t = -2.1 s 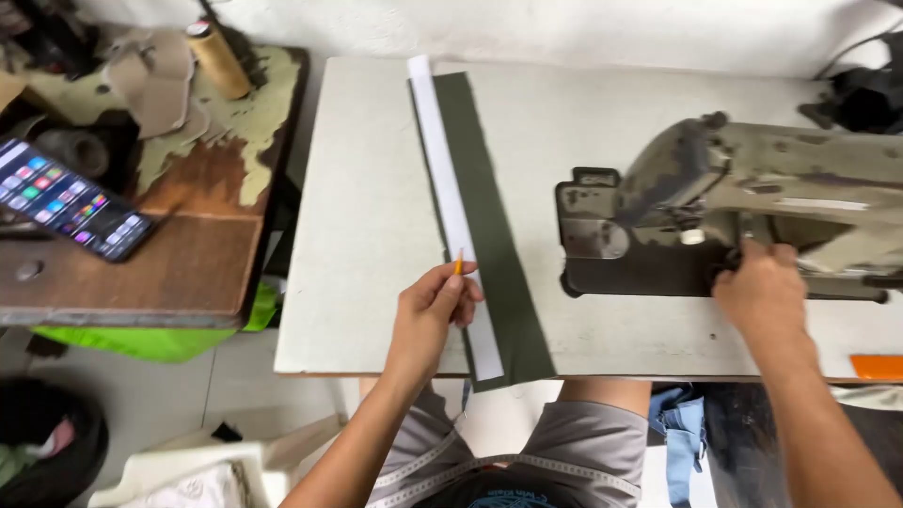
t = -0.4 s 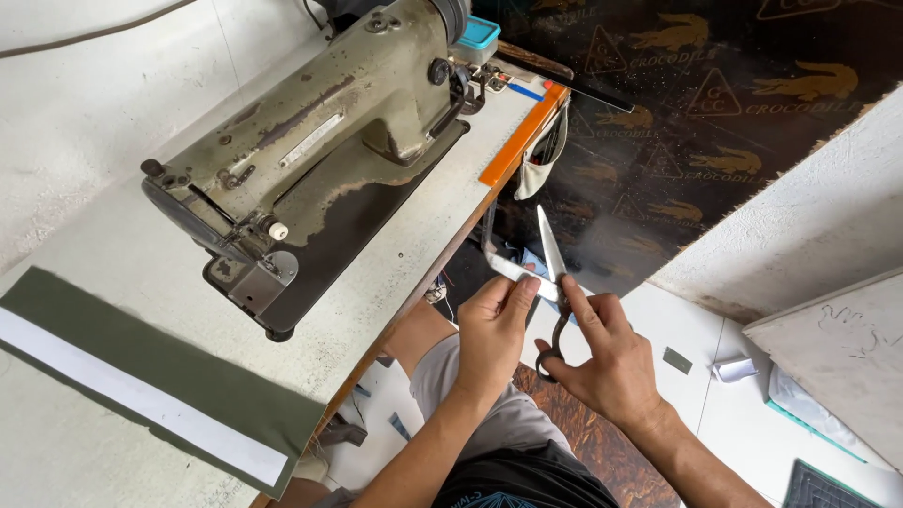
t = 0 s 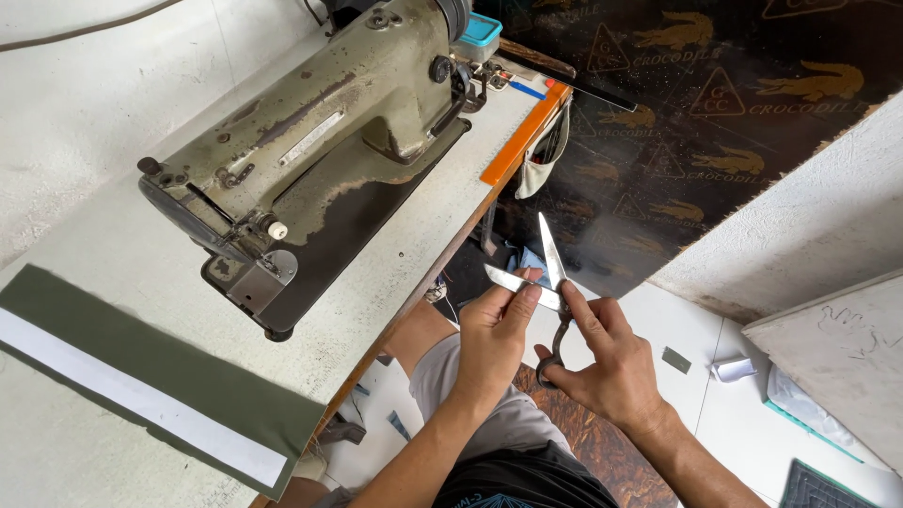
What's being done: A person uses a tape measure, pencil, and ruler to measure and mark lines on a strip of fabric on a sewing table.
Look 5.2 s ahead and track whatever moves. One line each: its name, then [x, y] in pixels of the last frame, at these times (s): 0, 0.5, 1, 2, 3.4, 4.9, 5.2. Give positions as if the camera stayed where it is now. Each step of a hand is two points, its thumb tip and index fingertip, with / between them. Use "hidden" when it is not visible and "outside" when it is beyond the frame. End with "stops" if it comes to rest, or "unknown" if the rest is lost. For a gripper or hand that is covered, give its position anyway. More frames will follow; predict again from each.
short yellow pencil: hidden hidden [507, 281] hidden [483, 298] [472, 282] [476, 282]
metal tailor scissors: [560, 302] [546, 300] [573, 275] [534, 297] [529, 299] [551, 280] [519, 302]
left hand: [536, 290]/[540, 272] [523, 291]/[536, 267] [500, 284]/[529, 272] [506, 290]/[503, 328] [498, 299]/[509, 267] [469, 289]/[491, 264] [473, 299]/[497, 271]
right hand: [549, 351]/[568, 285] [530, 355]/[556, 283] [542, 328]/[590, 254] [525, 346]/[544, 282] [524, 353]/[538, 283] [528, 334]/[564, 257] [506, 359]/[524, 280]

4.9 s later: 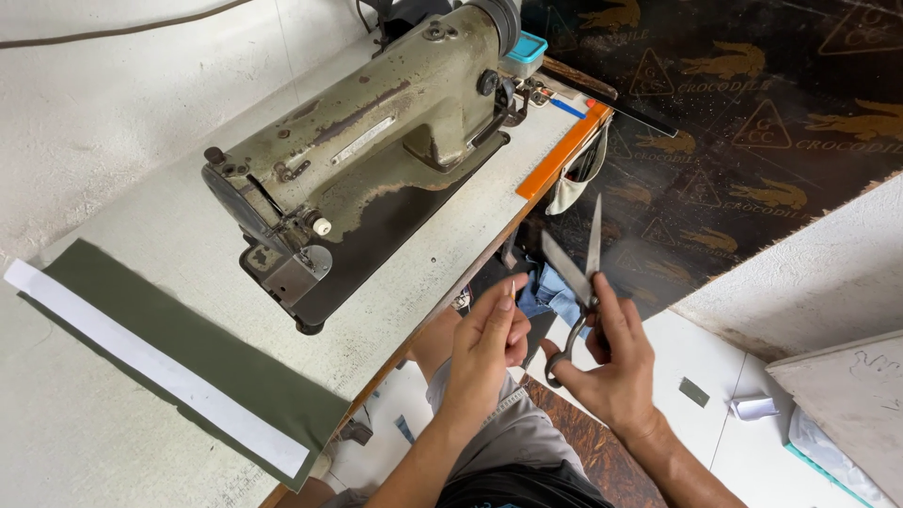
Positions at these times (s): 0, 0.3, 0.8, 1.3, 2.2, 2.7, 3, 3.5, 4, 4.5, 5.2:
short yellow pencil: [509, 291] [514, 291] [512, 300] [512, 295] hidden hidden hidden hidden [495, 296] [497, 292] [491, 290]
metal tailor scissors: [587, 296] [553, 315] [547, 319] [545, 318] [561, 305] [542, 316] [540, 318] [541, 313] [532, 317] stops
left hand: [508, 297]/[529, 275] [510, 308]/[535, 282] [518, 313]/[536, 303] [517, 310]/[531, 283] [521, 305]/[538, 308] [503, 316]/[521, 279] [506, 313]/[512, 284] [507, 303]/[516, 299] [498, 311]/[514, 290] [500, 308]/[511, 280] [496, 304]/[510, 277]
right hand: [558, 348]/[602, 274] [534, 371]/[561, 294] [537, 368]/[558, 303] [531, 372]/[554, 301] [534, 354]/[573, 290] [529, 370]/[550, 297] [529, 369]/[549, 301] [524, 363]/[549, 296] [522, 369]/[540, 301] [518, 372]/[537, 297] [515, 375]/[533, 296]

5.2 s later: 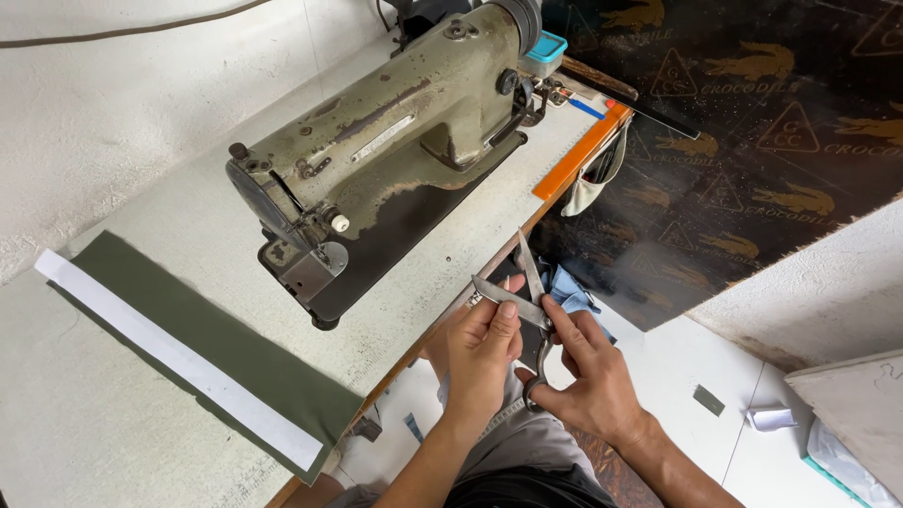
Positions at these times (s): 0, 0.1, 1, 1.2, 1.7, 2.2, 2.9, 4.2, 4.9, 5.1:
short yellow pencil: [506, 289] [507, 291] hidden hidden hidden hidden [410, 472] [292, 433] [288, 323] [303, 317]
metal tailor scissors: [542, 315] [542, 316] [540, 321] [538, 312] [582, 156] hidden hidden hidden hidden hidden
yellow and white tape measure: [508, 412] [508, 412] [508, 412] [508, 412] [508, 412] [508, 412] outside outside [254, 368] [282, 395]
left hand: [512, 303]/[526, 277] [511, 304]/[529, 284] [496, 315]/[516, 284] [495, 312]/[509, 295] [396, 393]/[416, 385] [421, 413]/[429, 402] outside outside [232, 385]/[235, 378] [254, 418]/[259, 416]
right hand: [528, 375]/[548, 297] [531, 376]/[547, 297] [528, 377]/[543, 301] [529, 360]/[557, 294] [588, 203]/[589, 160] [577, 139]/[576, 120] [406, 494]/[386, 493] [290, 456]/[305, 468] [294, 338]/[269, 326] [313, 331]/[291, 296]

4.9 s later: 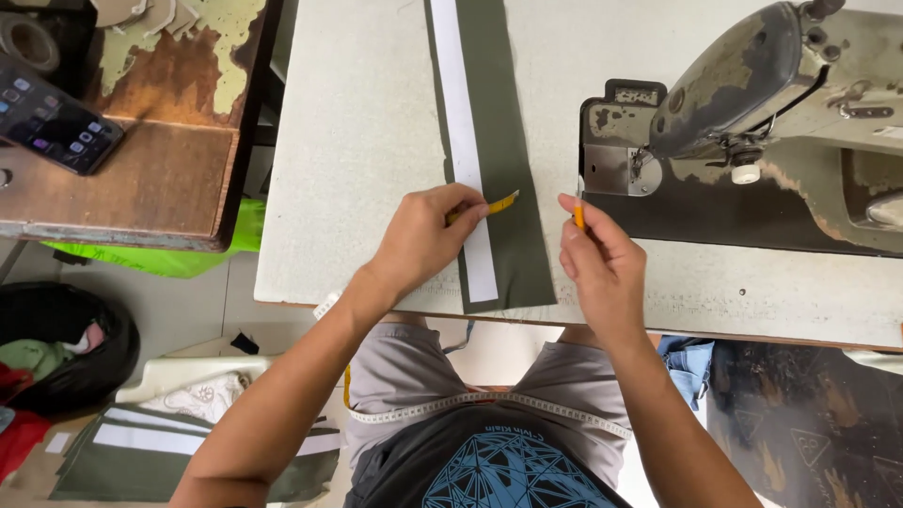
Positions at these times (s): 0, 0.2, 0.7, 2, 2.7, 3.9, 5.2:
short yellow pencil: [578, 214] [600, 227] [600, 282] [550, 208] [572, 191] [524, 207] [540, 217]
yellow and white tape measure: [494, 206] [490, 248] [504, 263] [486, 197] [490, 202] [479, 206] [493, 222]
left hand: [483, 212]/[485, 206] [475, 257]/[473, 256] [487, 267]/[482, 268] [451, 189]/[449, 192] [455, 193]/[451, 194] [454, 193]/[450, 196] [460, 207]/[452, 210]
right hand: [571, 233]/[561, 198] [597, 249]/[611, 196] [572, 280]/[566, 256] [532, 200]/[519, 175] [569, 187]/[555, 168] [504, 201]/[495, 187] [519, 215]/[515, 200]

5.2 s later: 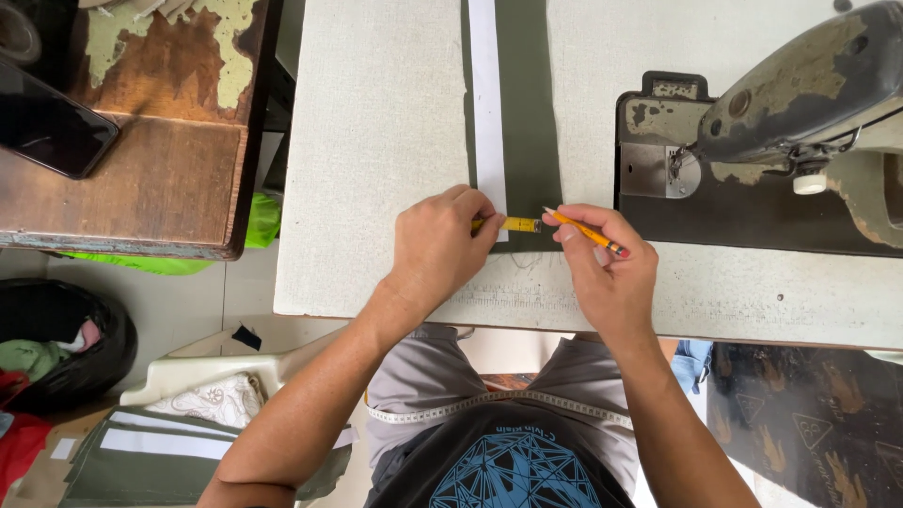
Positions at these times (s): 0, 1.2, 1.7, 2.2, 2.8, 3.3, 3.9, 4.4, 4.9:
short yellow pencil: [586, 231] [587, 238] [586, 235] [583, 234] [589, 232] [590, 234] [619, 218] [578, 114] [563, 81]
yellow and white tape measure: [516, 224] [518, 231] [518, 228] [517, 228] [542, 179] [542, 179] [519, 151] [496, 107] [495, 104]
left hand: [493, 217]/[484, 218] [494, 227]/[486, 230] [495, 229]/[485, 233] [498, 225]/[487, 230] [534, 196]/[525, 199] [534, 199]/[524, 201] [495, 152]/[493, 155] [471, 102]/[468, 108] [470, 100]/[466, 107]
right hand: [563, 228]/[557, 212] [565, 236]/[559, 220] [564, 234]/[553, 233] [564, 232]/[551, 232] [564, 228]/[551, 233] [567, 228]/[556, 237] [597, 219]/[581, 210] [557, 120]/[546, 108] [540, 87]/[533, 75]

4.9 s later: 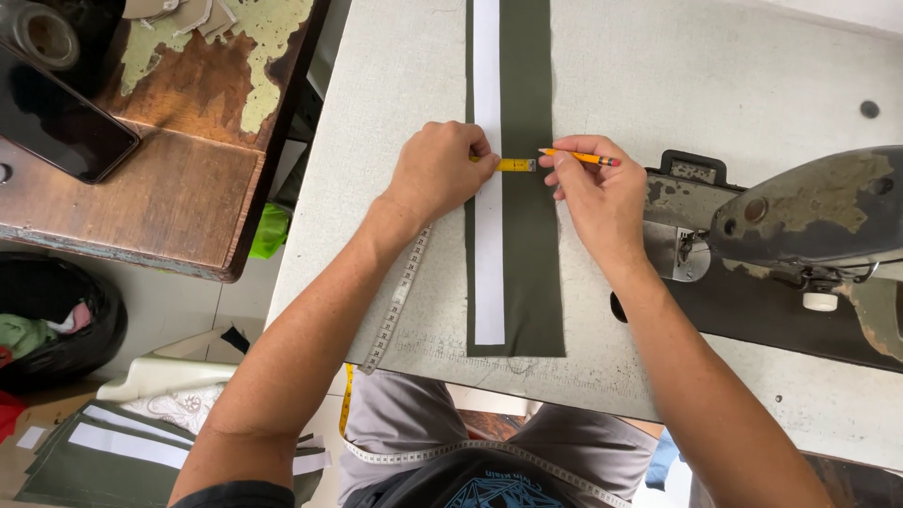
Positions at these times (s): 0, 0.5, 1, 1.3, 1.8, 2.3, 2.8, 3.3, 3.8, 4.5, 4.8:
short yellow pencil: [581, 157] [580, 159] [582, 161] [582, 161] [580, 163] [579, 165] [575, 181] [560, 347] [593, 252] [592, 154] [591, 158]
yellow and white tape measure: [512, 165] [514, 165] [514, 165] [514, 164] [513, 164] [513, 163] [551, 122] [519, 205] [517, 158] stops
green fabric strip with white band: [511, 155] [511, 155] [511, 155] [511, 155] [511, 155] [511, 155] [514, 169] [504, 252] [509, 238] stops
left hand: [487, 159]/[482, 164] [487, 158]/[482, 161] [487, 159]/[481, 161] [488, 160]/[481, 161] [487, 157]/[479, 162] [486, 159]/[480, 164] [530, 119]/[518, 123] [504, 206]/[501, 208] [493, 149]/[486, 151] stops
right hand: [558, 159]/[552, 146] [559, 161]/[554, 152] [560, 162]/[556, 152] [561, 163]/[557, 154] [560, 162]/[555, 156] [559, 165]/[551, 161] [569, 179]/[551, 184] [540, 331]/[524, 314] [571, 251]/[557, 233] [572, 153]/[564, 146] [571, 159]/[564, 152]

